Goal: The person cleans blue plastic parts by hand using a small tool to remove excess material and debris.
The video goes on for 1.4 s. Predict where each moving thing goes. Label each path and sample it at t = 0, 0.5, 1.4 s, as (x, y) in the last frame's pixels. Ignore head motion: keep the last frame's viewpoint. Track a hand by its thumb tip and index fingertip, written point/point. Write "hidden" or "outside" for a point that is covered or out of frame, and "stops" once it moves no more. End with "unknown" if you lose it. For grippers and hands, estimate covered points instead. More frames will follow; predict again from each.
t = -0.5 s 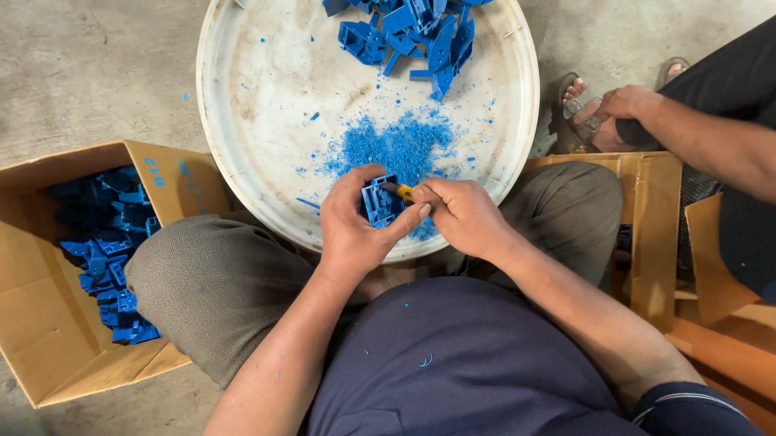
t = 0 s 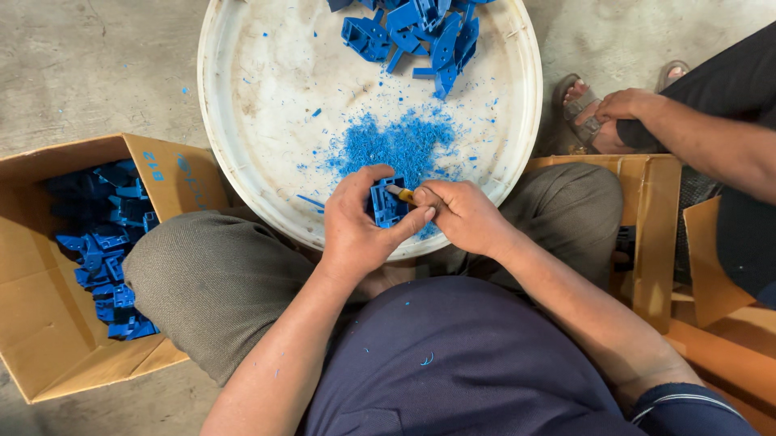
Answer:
right hand: (426, 205)/(426, 207) (422, 209)/(419, 211) (425, 206)/(412, 187)

